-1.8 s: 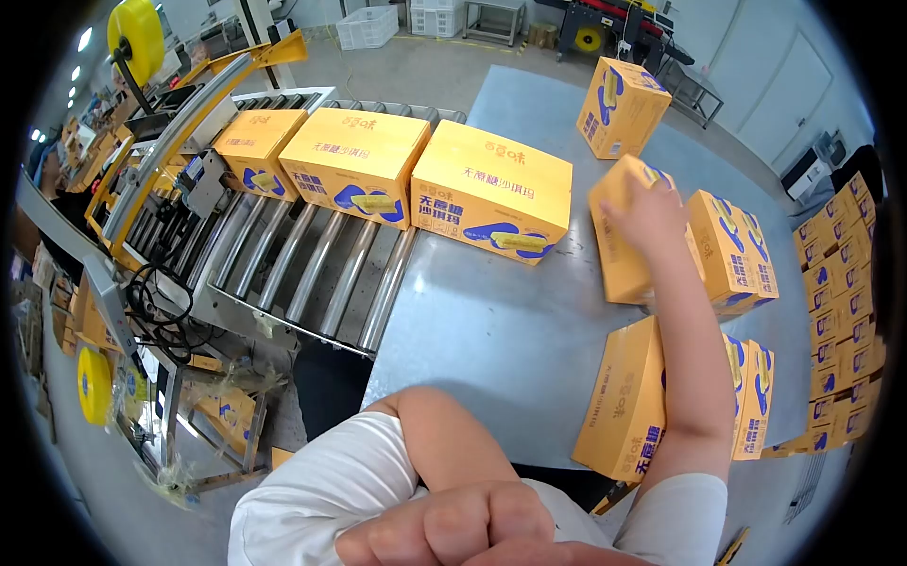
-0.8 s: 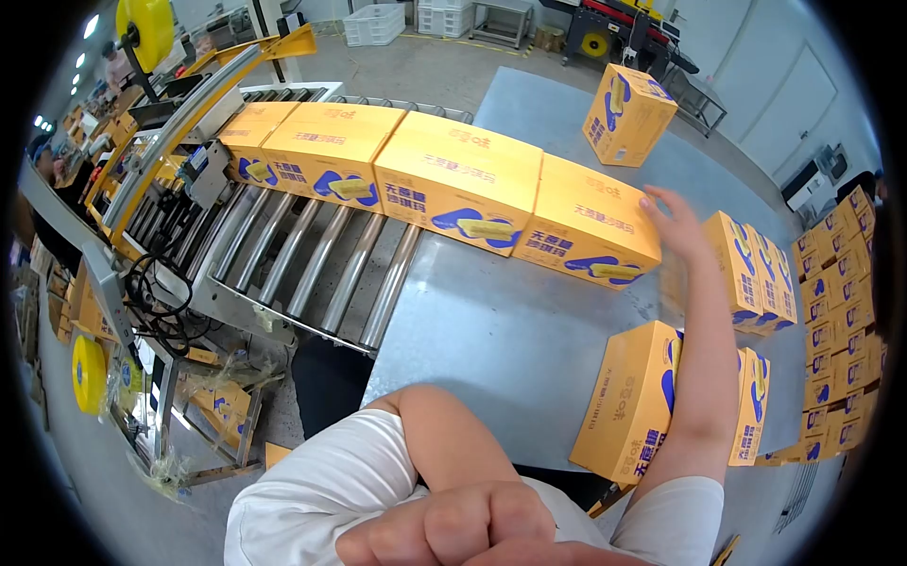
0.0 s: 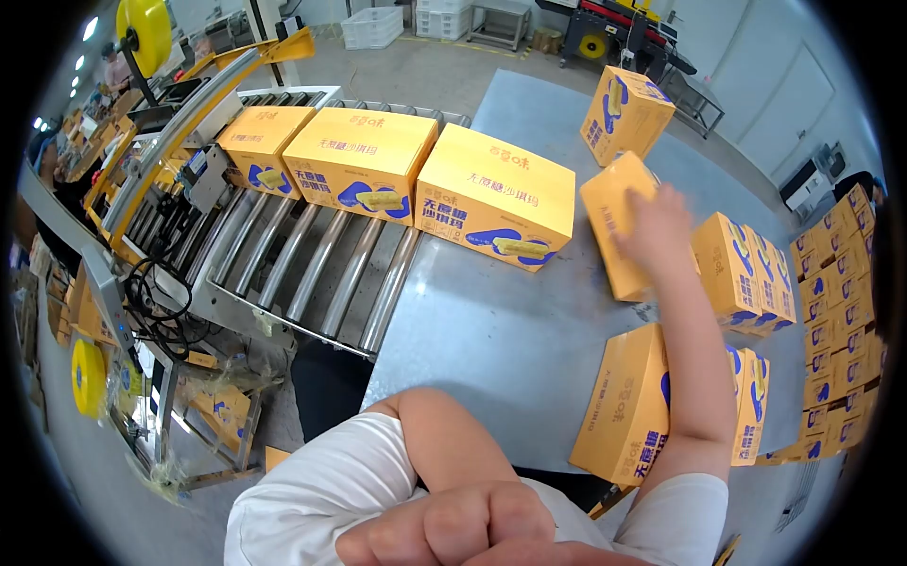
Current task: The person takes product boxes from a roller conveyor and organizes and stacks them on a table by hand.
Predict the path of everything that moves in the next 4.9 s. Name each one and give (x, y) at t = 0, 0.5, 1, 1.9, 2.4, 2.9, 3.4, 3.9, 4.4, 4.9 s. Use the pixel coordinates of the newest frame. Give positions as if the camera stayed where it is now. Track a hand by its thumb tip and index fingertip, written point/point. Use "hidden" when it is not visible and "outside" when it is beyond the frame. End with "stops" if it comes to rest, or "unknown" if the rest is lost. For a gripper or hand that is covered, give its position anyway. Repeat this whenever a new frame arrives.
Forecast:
yellow snack carton: (631, 226) (682, 240) (796, 305) stops
yellow snack carton: (496, 198) (496, 198) (496, 198) (667, 248) (746, 272) (806, 305) stops
yellow snack carton: (361, 163) (361, 163) (361, 163) (361, 163) (361, 163) (697, 290) (769, 264) (800, 300) stops
yellow snack carton: (262, 149) (262, 149) (262, 149) (262, 149) (262, 149) (262, 149) (262, 149) (514, 198) (586, 218) (719, 254)
left hand: outside outside (347, 536)/outside outside (629, 457)/(615, 424) (569, 325)/(562, 325) (531, 268)/(530, 274) (465, 216)/(461, 229) (510, 242)/(507, 226) (489, 234)/(492, 241)
right hand: (618, 237)/(633, 191) (676, 236)/(669, 213) (662, 218)/(663, 203) (600, 234)/(606, 204) (711, 248)/(720, 240) (606, 225)/(619, 188) (635, 230)/(675, 178) (545, 164)/(565, 149) (521, 240)/(526, 210) (607, 198)/(611, 185)

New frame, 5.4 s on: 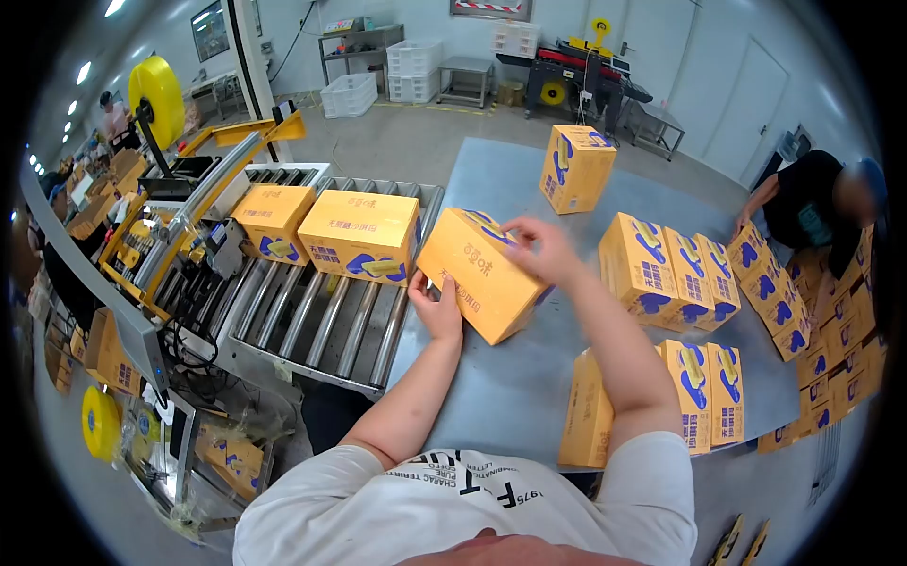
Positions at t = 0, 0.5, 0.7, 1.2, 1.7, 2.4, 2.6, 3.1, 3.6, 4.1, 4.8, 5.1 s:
yellow snack carton: (482, 273) (556, 264) (610, 261) (660, 278) stops
yellow snack carton: (360, 236) (360, 236) (360, 236) (360, 236) (466, 258) (588, 270) (617, 276) stops
yellow snack carton: (274, 222) (274, 222) (274, 222) (274, 222) (274, 222) (274, 222) (274, 222) (507, 273) (497, 272) (499, 283) (567, 305) (568, 285)
left hand: (443, 276)/(425, 274) (495, 301)/(498, 290) (501, 303)/(503, 296) (493, 297)/(497, 295) (477, 290)/(479, 291) (480, 293)/(484, 288) (488, 299)/(492, 294) (501, 303)/(506, 305) (478, 291)/(485, 294) (442, 289)/(457, 290) (495, 292)/(494, 289) (481, 287)/(483, 288)
right hand: (503, 253)/(503, 238) (510, 265)/(518, 233) (579, 254)/(591, 227) (538, 259)/(546, 235) (512, 232)/(518, 224) (524, 266)/(536, 250) (544, 265)/(556, 250) (515, 233)/(528, 230) (506, 229)/(519, 217) (484, 264)/(500, 233) (517, 315)/(513, 293) (538, 276)/(524, 263)

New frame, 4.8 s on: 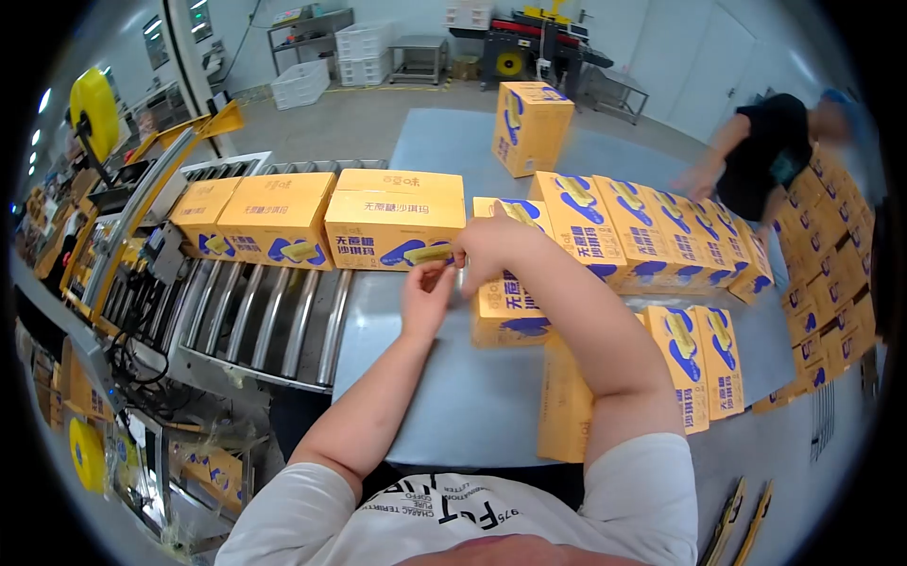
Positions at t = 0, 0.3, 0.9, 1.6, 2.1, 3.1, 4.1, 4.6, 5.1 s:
yellow snack carton: (510, 272) (516, 247) (627, 221) (661, 226) stops
yellow snack carton: (397, 219) (397, 219) (397, 219) (480, 216) (514, 226) (631, 224) (648, 220) stops
yellow snack carton: (279, 219) (279, 219) (279, 219) (279, 219) (279, 219) (279, 219) (543, 239) (543, 253) (583, 244)
left hand: (443, 266)/(442, 263) (427, 263)/(431, 264) (428, 263)/(431, 265) (432, 265)/(436, 268) (431, 264)/(436, 268) (439, 270)/(442, 275) (440, 272)/(446, 273) (461, 281)/(462, 281) (453, 274)/(456, 277)
right hand: (468, 291)/(462, 266) (491, 243)/(474, 231) (570, 208)/(580, 193) (526, 170)/(538, 173) (537, 187)/(570, 187) (594, 214)/(592, 199) (489, 246)/(485, 180) (488, 233)/(495, 194) (570, 211)/(587, 194)

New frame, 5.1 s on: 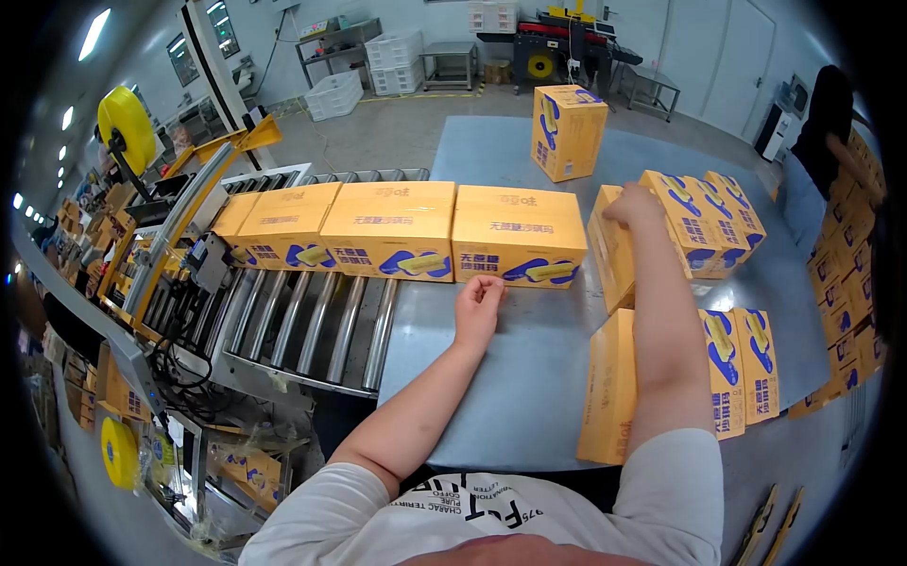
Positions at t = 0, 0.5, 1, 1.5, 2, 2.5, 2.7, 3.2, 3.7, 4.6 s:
yellow snack carton: (624, 248) (667, 241) (667, 241) (667, 241) (667, 241) (667, 241) (667, 241) hidden hidden hidden
yellow snack carton: (519, 236) (519, 236) (568, 238) (632, 246) (704, 227) (732, 229) stops
yellow snack carton: (390, 231) (390, 231) (390, 231) (390, 231) (390, 231) (390, 231) (575, 230) (653, 249) (702, 248) (702, 248)
yellow snack carton: (288, 226) (288, 226) (288, 226) (288, 226) (288, 226) (288, 226) (288, 226) (288, 226) (548, 234) (687, 228)
yellow snack carton: (232, 226) (232, 226) (232, 226) (232, 226) (232, 226) (232, 226) (232, 226) (232, 226) (232, 226) (454, 237)
left hand: (498, 280)/(500, 283) (498, 281)/(500, 283) (548, 334)/(547, 317) (598, 327)/(598, 310) (534, 278)/(534, 278) (503, 276)/(505, 277) (500, 274)/(503, 275) (499, 271)/(501, 274) (502, 275)/(506, 277) (422, 270)/(435, 256)
right hand: (611, 215)/(626, 197) (611, 189)/(616, 182) (532, 221)/(545, 191) (557, 256)/(552, 191) (627, 204)/(660, 155) (562, 210)/(570, 159) (544, 256)/(530, 181) (637, 219)/(645, 201) (511, 261)/(511, 192) (491, 213)/(491, 188)

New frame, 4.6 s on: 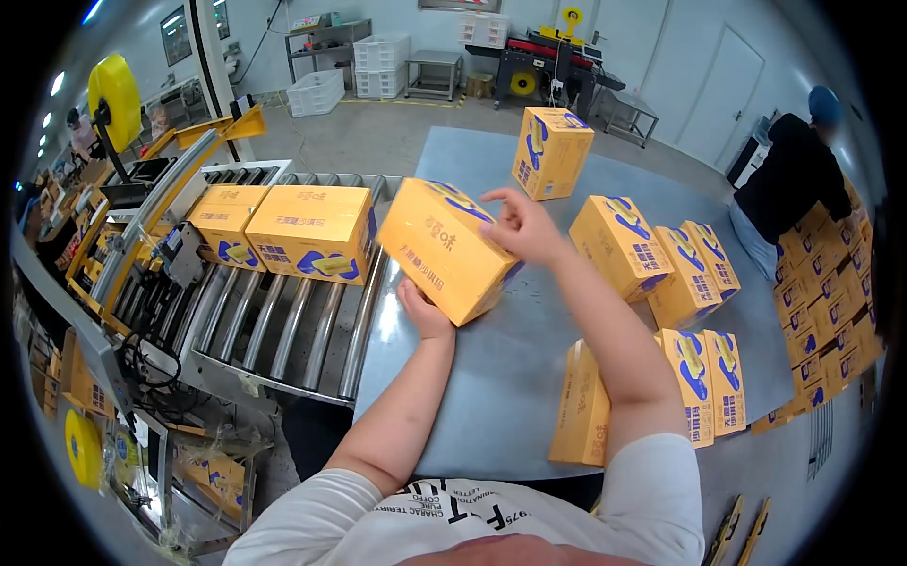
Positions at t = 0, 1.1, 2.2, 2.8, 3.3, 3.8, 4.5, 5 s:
yellow snack carton: (448, 250) (611, 248) (719, 256) stops
yellow snack carton: (312, 233) (312, 233) (312, 233) (612, 244) (703, 274) stops
yellow snack carton: (230, 225) (230, 225) (230, 225) (230, 225) (230, 225) (230, 225) (571, 248) (671, 260)
yellow snack carton: hidden (319, 228) (319, 228) (319, 228) (319, 228) (319, 228) (319, 228) (446, 247)
left hand: (404, 280)/(417, 266) (473, 282)/(482, 289) (463, 279)/(464, 292) (466, 282)/(464, 306) (467, 284)/(465, 308) (485, 292)/(476, 316) (487, 292)/(478, 317) (423, 272)/(434, 281)
right hand: (482, 229)/(481, 203) (581, 245)/(592, 217) (534, 208)/(548, 211) (525, 245)/(540, 186) (617, 242)/(627, 205) (540, 215)/(544, 200) (534, 250)/(545, 197) (474, 231)/(488, 205)

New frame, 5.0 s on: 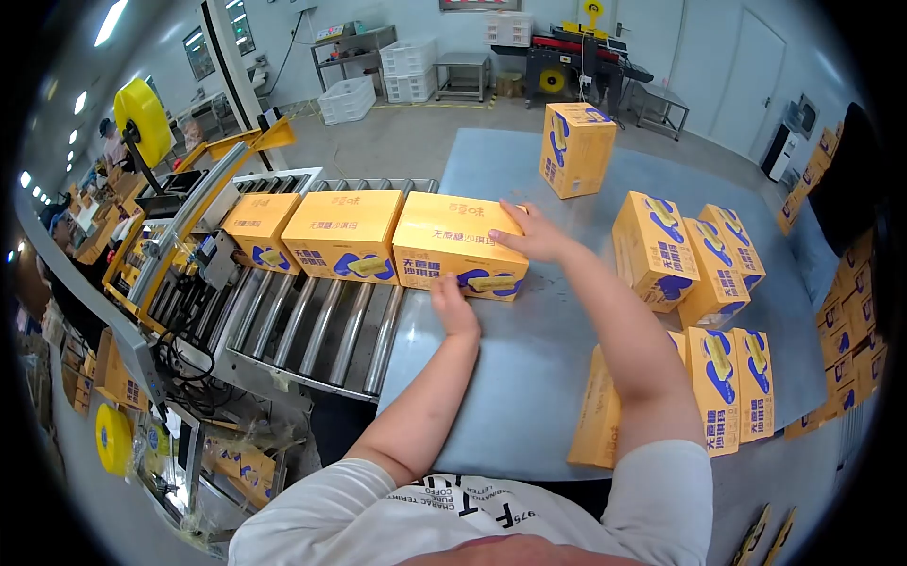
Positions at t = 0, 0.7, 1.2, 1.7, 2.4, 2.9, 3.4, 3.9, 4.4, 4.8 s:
yellow snack carton: (462, 246) (606, 225) (630, 226) stops
yellow snack carton: (344, 236) (344, 236) (344, 236) (344, 236) (344, 236) (344, 236) (573, 248) (586, 258) (656, 247) (664, 243)
left hand: (446, 272)/(457, 280) (481, 280)/(483, 277) (489, 283)/(494, 284) stops
right hand: (495, 230)/(510, 204) (534, 252)/(549, 224) (565, 240)/(583, 220) (534, 226)/(551, 216) (538, 235)/(552, 223) (601, 208)/(595, 206) (537, 272)/(532, 210) (560, 253)/(547, 208) (626, 225)/(631, 199) (603, 221)/(608, 206)

